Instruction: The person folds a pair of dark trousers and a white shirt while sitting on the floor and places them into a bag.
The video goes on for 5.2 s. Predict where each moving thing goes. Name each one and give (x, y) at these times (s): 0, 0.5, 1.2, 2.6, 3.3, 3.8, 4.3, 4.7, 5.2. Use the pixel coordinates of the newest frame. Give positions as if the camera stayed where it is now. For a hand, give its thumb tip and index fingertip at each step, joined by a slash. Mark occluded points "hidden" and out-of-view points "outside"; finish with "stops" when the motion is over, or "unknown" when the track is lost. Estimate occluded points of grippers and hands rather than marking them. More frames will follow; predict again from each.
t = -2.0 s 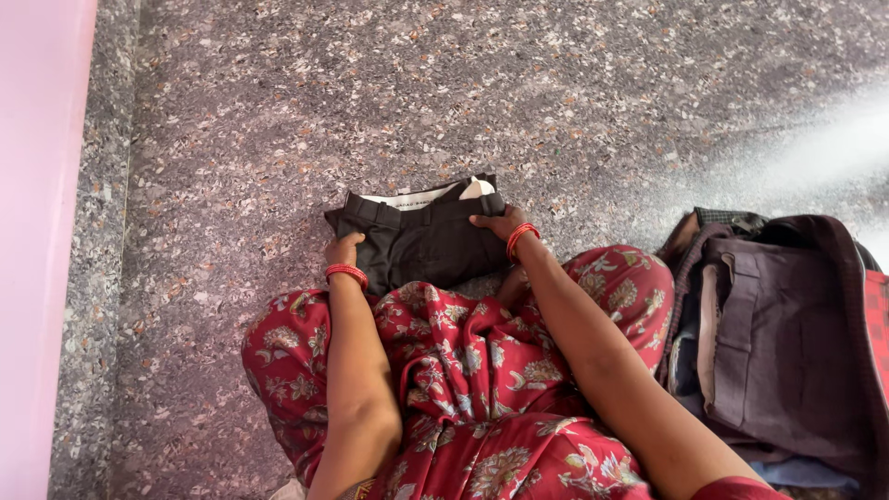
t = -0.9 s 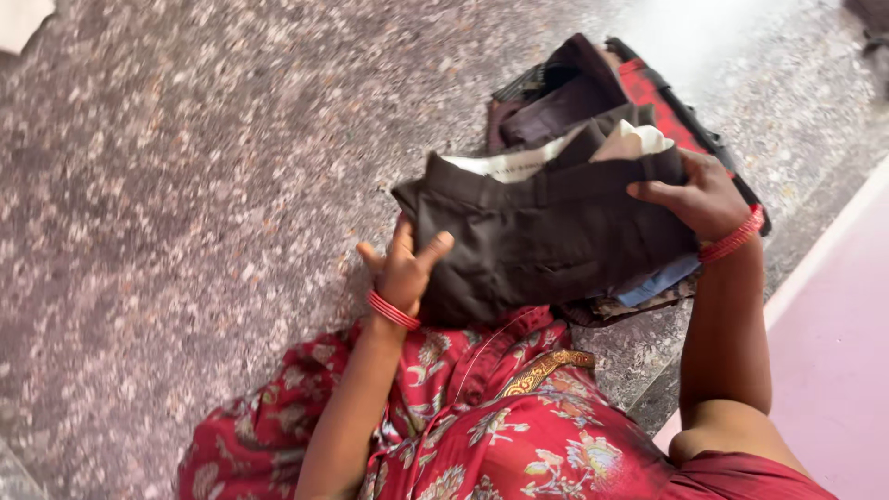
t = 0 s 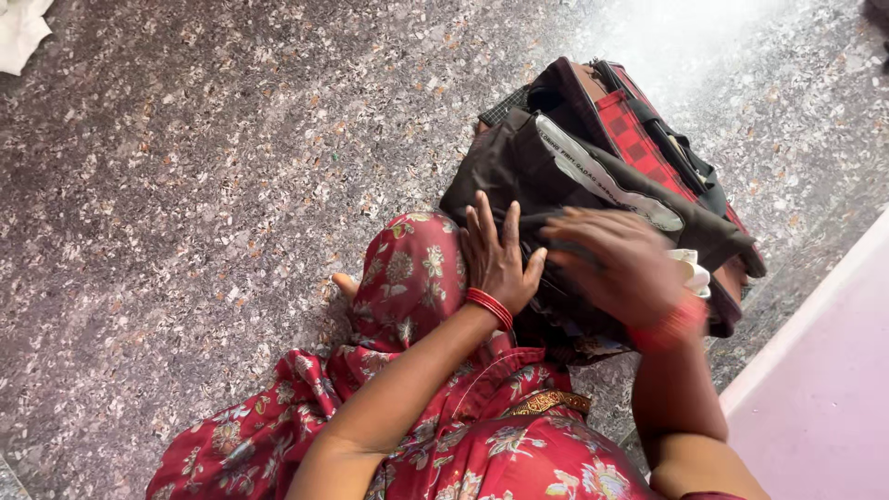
dark folded trousers: (576, 222) (556, 241) (527, 246) hidden (529, 309) stops
white shirt: outside outside outside outside (146, 364) (232, 280) (245, 284) stops
left hand: (542, 253)/(511, 200) (545, 272)/(532, 208) (530, 260)/(524, 217) outside outside (330, 379)/(301, 367) (327, 372)/(318, 364) (342, 374)/(338, 363) (333, 367)/(336, 379)
right hand: (561, 264)/(560, 236) (564, 218)/(614, 169) (615, 188)/(644, 165) outside (298, 383)/(268, 348) (344, 315)/(329, 296) (340, 322)/(308, 300) (349, 327)/(318, 333) (322, 329)/(289, 296)

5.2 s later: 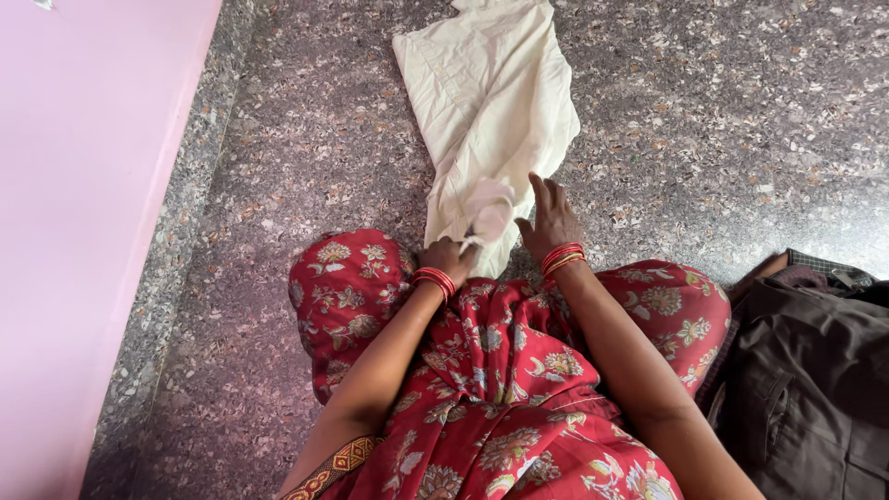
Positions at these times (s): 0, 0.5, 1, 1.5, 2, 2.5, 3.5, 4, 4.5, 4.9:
white shirt: (486, 125) (526, 91) (401, 134) (520, 108) (523, 169) (522, 175) (587, 168) (539, 230) (478, 102) (498, 124)
left hand: (479, 251)/(462, 259) (461, 112)/(521, 64) (219, 144)/(225, 72) (223, 83)/(267, 54) (374, 178)/(356, 169) (394, 189)/(369, 172) (409, 197)/(402, 178) (331, 137)/(324, 117) (338, 86)/(297, 71) (438, 205)/(411, 178)
right hand: (523, 221)/(537, 176) (503, 230)/(544, 175) (587, 162)/(581, 157) (708, 138)/(727, 136) (606, 214)/(619, 187) (583, 209)/(598, 172) (814, 148)/(792, 138) (818, 156)/(819, 150) (606, 51)/(639, 9) (514, 234)/(509, 224)

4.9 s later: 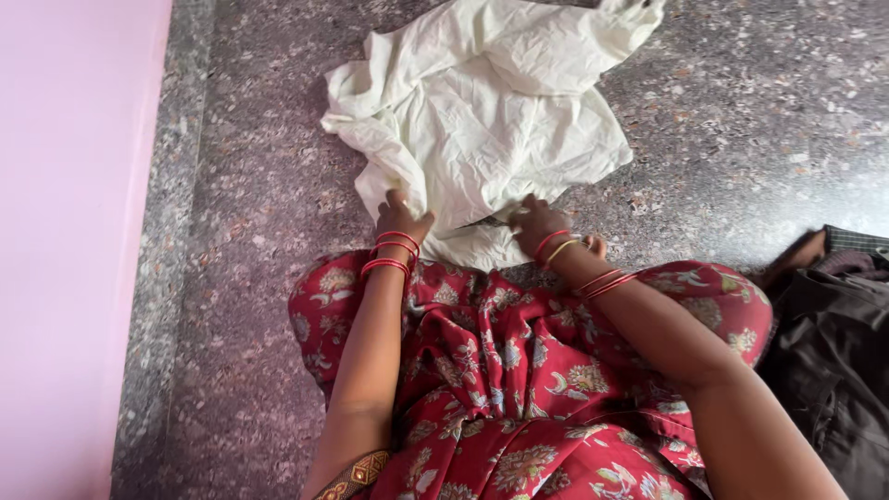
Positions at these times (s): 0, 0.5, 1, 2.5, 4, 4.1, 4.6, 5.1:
white shirt: (479, 118) (495, 104) (498, 122) (526, 106) (528, 81) stops
left hand: (430, 218)/(396, 194) (425, 233)/(415, 191) (417, 193)/(405, 191) (401, 207)/(392, 171) (433, 209)/(410, 173) (429, 207)/(410, 173) (431, 207)/(409, 172) (425, 194)/(411, 176)
right hand: (516, 237)/(510, 226) (607, 150)/(650, 135) (538, 194)/(560, 160) (488, 291)/(489, 258) (522, 197)/(561, 151) (525, 194)/(564, 151) (589, 112)/(591, 109) (528, 178)/(551, 136)

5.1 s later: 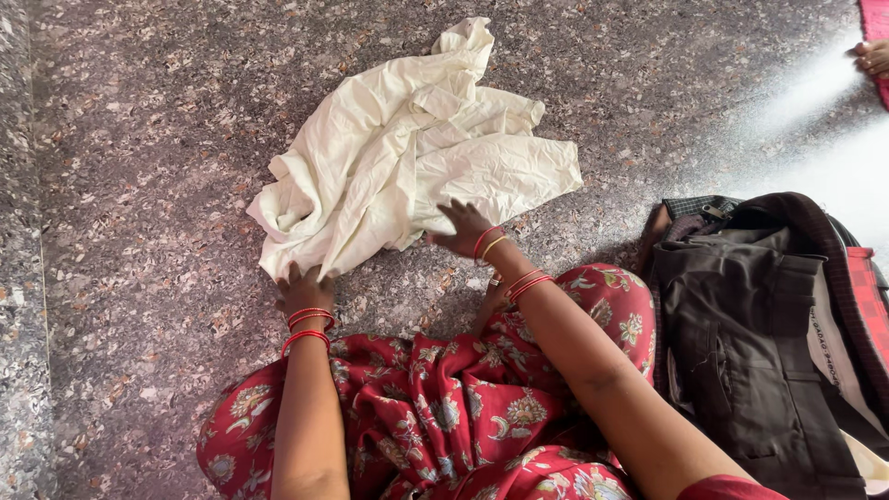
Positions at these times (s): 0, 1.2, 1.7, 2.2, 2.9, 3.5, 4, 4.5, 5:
white shirt: (410, 158) (368, 221) (376, 257) (233, 107) (382, 170) (398, 184) (368, 198) (380, 197) (367, 197)
left hand: (338, 279)/(321, 265) (248, 286)/(238, 284) (288, 283)/(284, 288) outside/(29, 145) (301, 302)/(283, 298) (325, 298)/(294, 301) (358, 316)/(365, 289) (393, 375)/(377, 370) (384, 358)/(381, 351)
right hand: (429, 242)/(440, 201) (461, 216)/(481, 185) (435, 260)/(428, 245) unknown

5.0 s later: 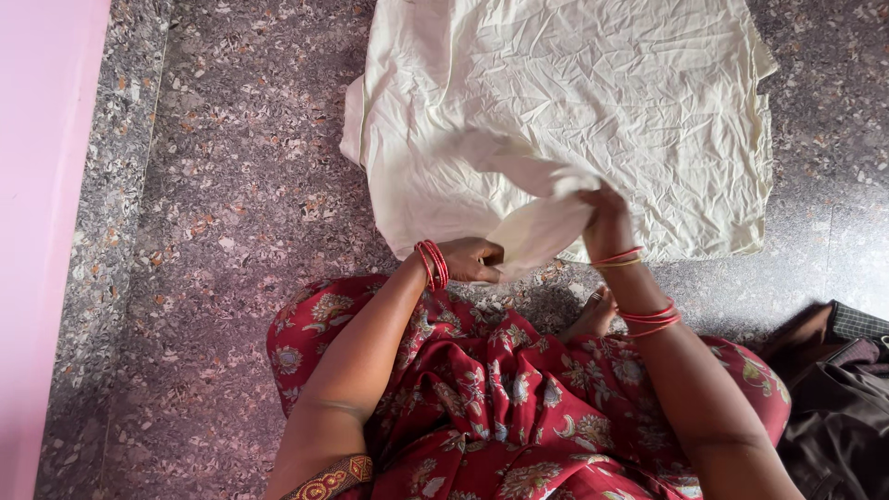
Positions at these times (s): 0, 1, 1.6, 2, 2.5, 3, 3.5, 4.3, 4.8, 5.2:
white shirt: (563, 122) (560, 146) (568, 136) (562, 128) (553, 135) (552, 133) (553, 137) (562, 127) (562, 131) (550, 130)
left hand: (502, 282)/(496, 275) (392, 198)/(405, 185) (407, 194)/(412, 193) (399, 195)/(406, 191) (384, 202)/(388, 203) (369, 176)/(369, 165) (369, 172)/(368, 163) (363, 165)/(360, 165) (362, 168)/(359, 160) (379, 173)/(387, 182)
right hand: (583, 195)/(574, 176) (584, 311)/(576, 294) (631, 249)/(674, 205) (686, 222)/(703, 213) (701, 236)/(730, 236) (710, 178)/(713, 177) (541, 224)/(551, 205) (801, 119)/(838, 108) (831, 153)/(850, 136) (736, 205)/(734, 190)

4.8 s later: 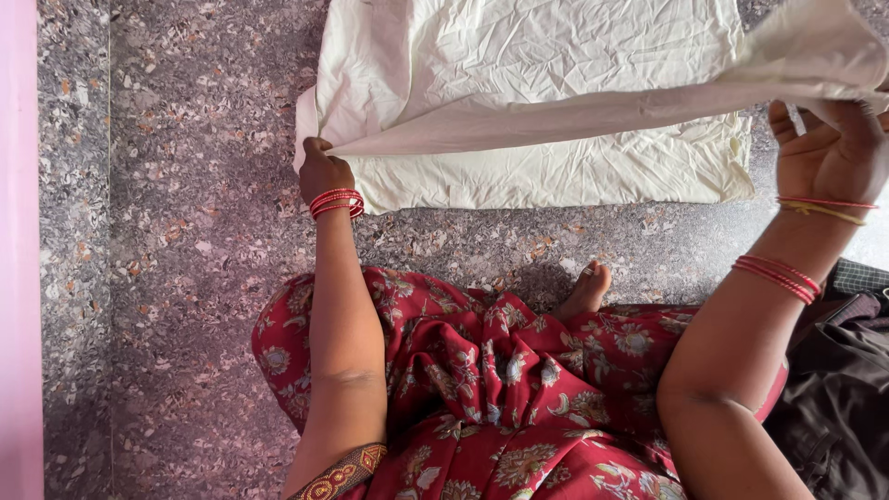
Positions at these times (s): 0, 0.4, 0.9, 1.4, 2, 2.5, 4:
left hand: (328, 157)/(324, 148) (347, 161)/(357, 170) (394, 159)/(388, 151) (435, 176)/(409, 149) (444, 182)/(409, 145) (454, 208)/(418, 164) (453, 209)/(419, 162)
right hand: (815, 112)/(835, 91) (719, 168)/(717, 153) (603, 161)/(631, 134) (576, 164)/(618, 139) (569, 171)/(624, 138) (575, 178)/(633, 142) (576, 178)/(636, 141)

